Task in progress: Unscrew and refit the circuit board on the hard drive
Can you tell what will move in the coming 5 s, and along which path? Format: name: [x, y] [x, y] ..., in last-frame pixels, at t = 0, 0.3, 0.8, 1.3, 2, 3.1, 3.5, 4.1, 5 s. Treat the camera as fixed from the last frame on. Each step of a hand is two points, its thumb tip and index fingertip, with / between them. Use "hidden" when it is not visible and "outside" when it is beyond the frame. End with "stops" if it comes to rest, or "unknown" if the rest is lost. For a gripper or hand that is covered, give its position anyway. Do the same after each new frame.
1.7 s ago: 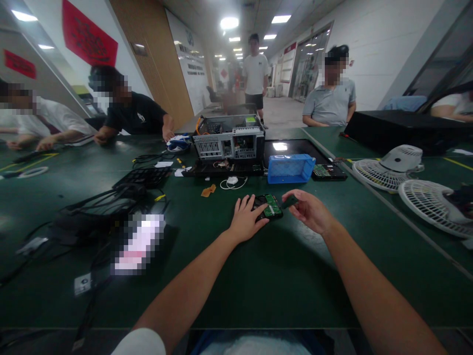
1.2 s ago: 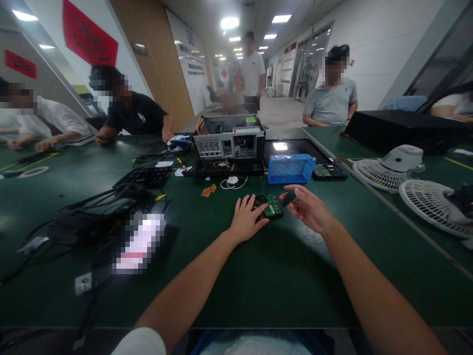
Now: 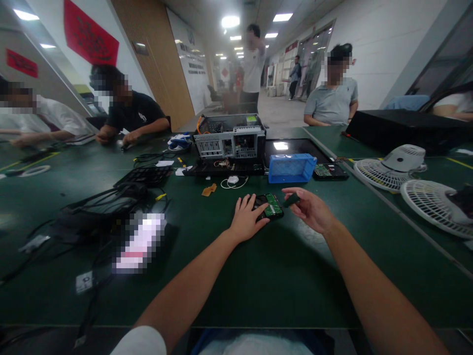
black hard drive with green circuit board: [265, 207] [265, 207] [265, 208] [265, 208] [265, 207] [265, 208] [266, 208] [266, 218] [273, 222]
dark green-handled screwdriver: [290, 201] [289, 199] [288, 199] [291, 195] [327, 193] [296, 207] [300, 206] [297, 206] [288, 210]
right hand: [297, 192]/[286, 190] [296, 191]/[291, 195] [293, 191]/[289, 190] [283, 198]/[289, 192] [325, 194]/[327, 192] [298, 208]/[290, 203] [297, 206]/[293, 204] [296, 207]/[294, 207] [283, 213]/[283, 213]

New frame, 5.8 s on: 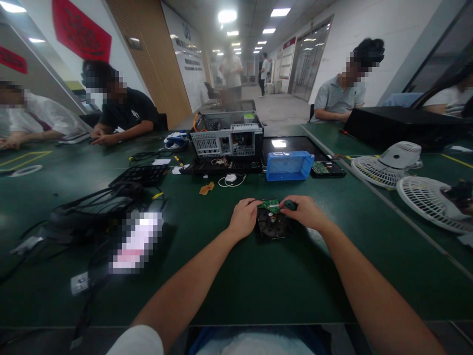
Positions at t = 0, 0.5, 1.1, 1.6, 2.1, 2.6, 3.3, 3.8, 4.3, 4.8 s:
dark green-handled screwdriver: [290, 205] [287, 209] [305, 191] [301, 198] [296, 193] [294, 194] [291, 190] stops
right hand: [284, 209]/[281, 207] [282, 213]/[276, 211] [295, 189]/[293, 189] [299, 182]/[297, 192] [286, 193]/[292, 193] [284, 195]/[290, 195] [288, 193]/[294, 175] [284, 193]/[296, 180] [284, 195]/[292, 182] [285, 194]/[292, 179]

